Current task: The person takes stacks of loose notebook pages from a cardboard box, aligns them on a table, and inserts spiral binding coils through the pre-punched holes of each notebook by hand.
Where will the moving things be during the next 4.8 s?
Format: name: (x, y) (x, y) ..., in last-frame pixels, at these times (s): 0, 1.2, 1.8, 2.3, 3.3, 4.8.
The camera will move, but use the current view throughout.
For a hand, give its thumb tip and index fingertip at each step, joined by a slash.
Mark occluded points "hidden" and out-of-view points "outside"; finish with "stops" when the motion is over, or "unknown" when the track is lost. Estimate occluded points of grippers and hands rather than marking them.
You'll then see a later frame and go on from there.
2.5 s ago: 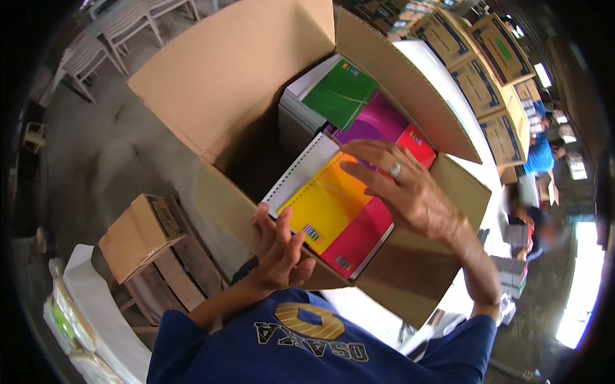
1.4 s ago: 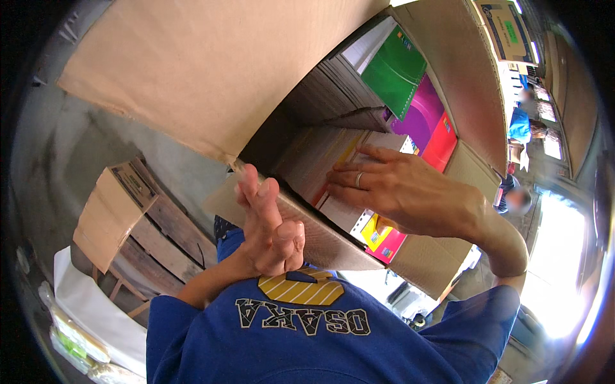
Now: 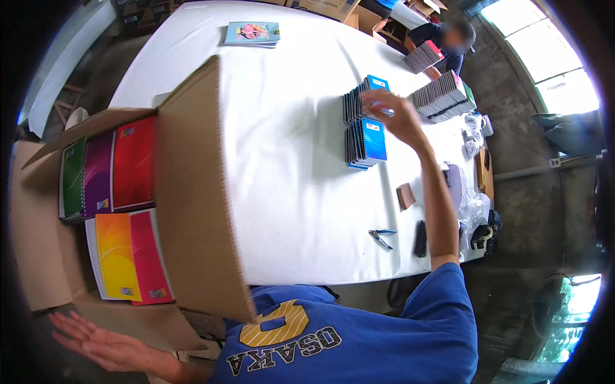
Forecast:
stack of punched pages with yellow cover: (114, 255) (114, 255) (123, 275) (126, 271) (85, 272) (348, 215)
left hand: (77, 342)/(54, 329) (90, 317)/(71, 307) (110, 313)/(78, 307) (114, 314)/(83, 316) (98, 302)/(69, 297) (100, 265)/(100, 249)
right hand: (367, 111)/(360, 100) (137, 267)/(134, 252) (137, 270)/(119, 267) (139, 266)/(124, 265) (95, 278)/(84, 254) (348, 220)/(331, 194)

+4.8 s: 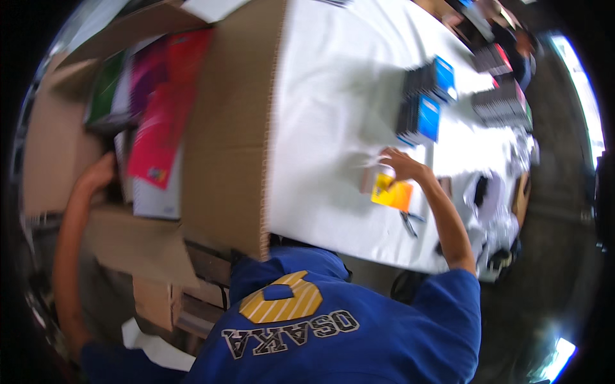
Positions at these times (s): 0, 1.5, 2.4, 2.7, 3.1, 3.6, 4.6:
yellow-orange notebook cover sheet: hidden (150, 165) (87, 156) (157, 169) (92, 189) (84, 238) (94, 248)
left hand: (121, 176)/(126, 160) (48, 249)/(33, 223) (96, 285)/(98, 275) (97, 289)/(98, 281) (76, 224)/(56, 177) (57, 264)/(48, 254) (71, 274)/(65, 269)
right hand: (387, 194)/(378, 163) (132, 155)/(132, 153) (88, 129)/(77, 140) (161, 143)/(154, 152) (93, 159)/(88, 161) (147, 177)/(157, 159) (138, 157)/(135, 164)

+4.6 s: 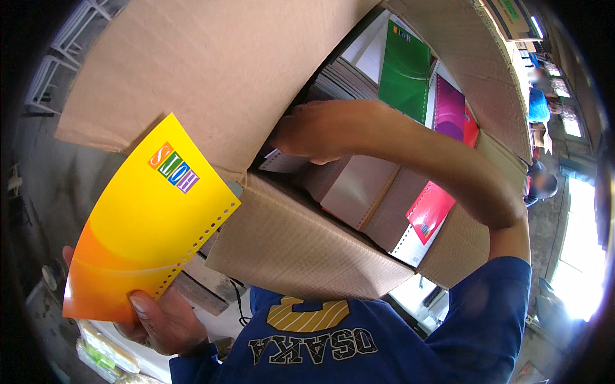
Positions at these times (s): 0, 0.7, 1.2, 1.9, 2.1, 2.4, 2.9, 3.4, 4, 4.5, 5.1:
yellow-orange notebook cover sheet: (146, 226) (160, 214) (156, 216) (136, 223) (129, 225) (128, 227) (114, 220) (112, 230) (124, 220) (121, 223) (121, 225)
thin bundle of white lined pages: (282, 159) (352, 178) (362, 198) stops
thin bundle of white lined pages: hidden (282, 149) (282, 149) (282, 149) (287, 152) (278, 152) (388, 174) (380, 156) (372, 150) (348, 163) (366, 173)
left hand: (119, 290)/(88, 263) (133, 294)/(100, 257) (135, 309)/(109, 273) (109, 272)/(98, 254) (123, 257)/(109, 261) (114, 265)/(101, 252) (107, 289)/(84, 248) (109, 302)/(85, 265) (115, 298)/(92, 255) (117, 302)/(91, 262) (118, 303)/(93, 265)
right hand: (314, 147)/(287, 143) (382, 195)/(382, 191) (391, 164)/(361, 162) (294, 157)/(291, 151) (293, 149)/(290, 144) (302, 150)/(295, 151) (356, 137)/(318, 134) (362, 133)/(318, 116) (418, 162)/(413, 169) (392, 149)/(381, 151) (377, 139)/(346, 144)

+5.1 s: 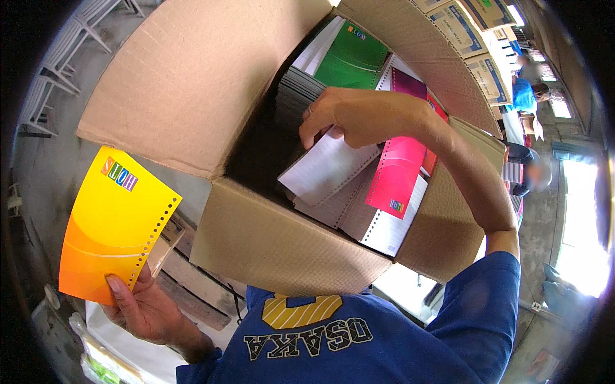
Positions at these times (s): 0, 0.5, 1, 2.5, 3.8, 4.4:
yellow-orange notebook cover sheet: (117, 226) (82, 250) (215, 199) (318, 197) stops
thin bundle of white lined pages: (327, 168) (322, 183) (331, 181) hidden hidden hidden
left hand: (112, 291)/(92, 258) (98, 304)/(69, 292) (185, 258)/(143, 208) (138, 234)/(98, 209) (130, 232)/(96, 212) (127, 236)/(98, 207)
right hand: (338, 137)/(310, 145) (326, 155)/(317, 152) (376, 169)/(338, 149) (353, 207)/(309, 180) (348, 195)/(326, 174) (354, 202)/(305, 171)

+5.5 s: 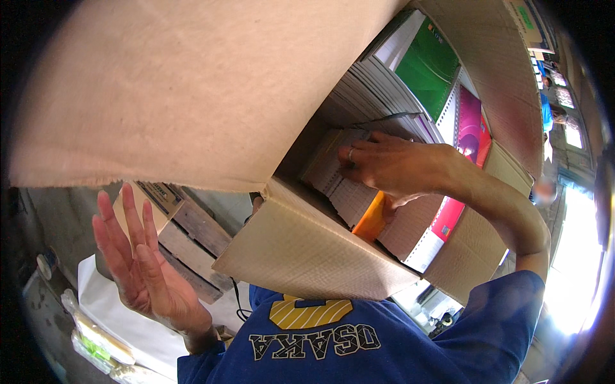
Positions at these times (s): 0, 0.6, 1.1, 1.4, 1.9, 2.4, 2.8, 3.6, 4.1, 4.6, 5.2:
right hand: (392, 207)/(350, 172) (387, 213)/(337, 168) (390, 213)/(340, 170) (393, 214)/(349, 175) (389, 216)/(337, 173) (388, 217)/(334, 171) (391, 213)/(338, 177) (387, 214)/(337, 177) (387, 213)/(337, 176) (386, 213)/(336, 177) (390, 213)/(341, 181)

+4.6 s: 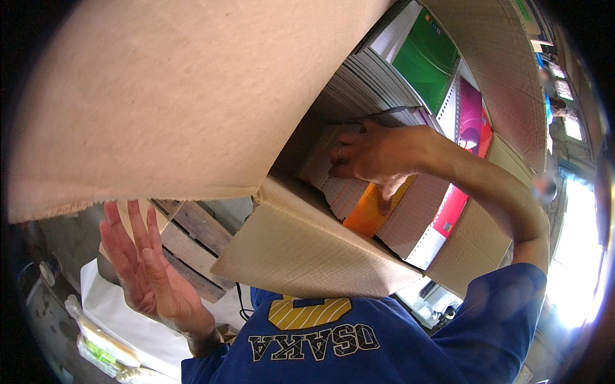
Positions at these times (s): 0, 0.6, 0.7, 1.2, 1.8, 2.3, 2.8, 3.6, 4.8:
yellow-orange notebook cover sheet: (372, 206) (372, 206) (372, 206) (372, 206) (372, 206) (372, 206) (372, 206) (376, 212) (466, 219)
thick stack of punched notebook pages: (345, 191) (345, 191) (345, 191) (345, 191) (345, 191) (345, 191) (345, 191) (357, 198) (408, 194)
right hand: (387, 209)/(335, 173) (391, 208)/(340, 177) (391, 208)/(340, 177) (387, 210)/(336, 174) (388, 208)/(337, 174) (392, 209)/(344, 177) (386, 210)/(332, 173) (392, 206)/(352, 178) (419, 211)/(334, 149)

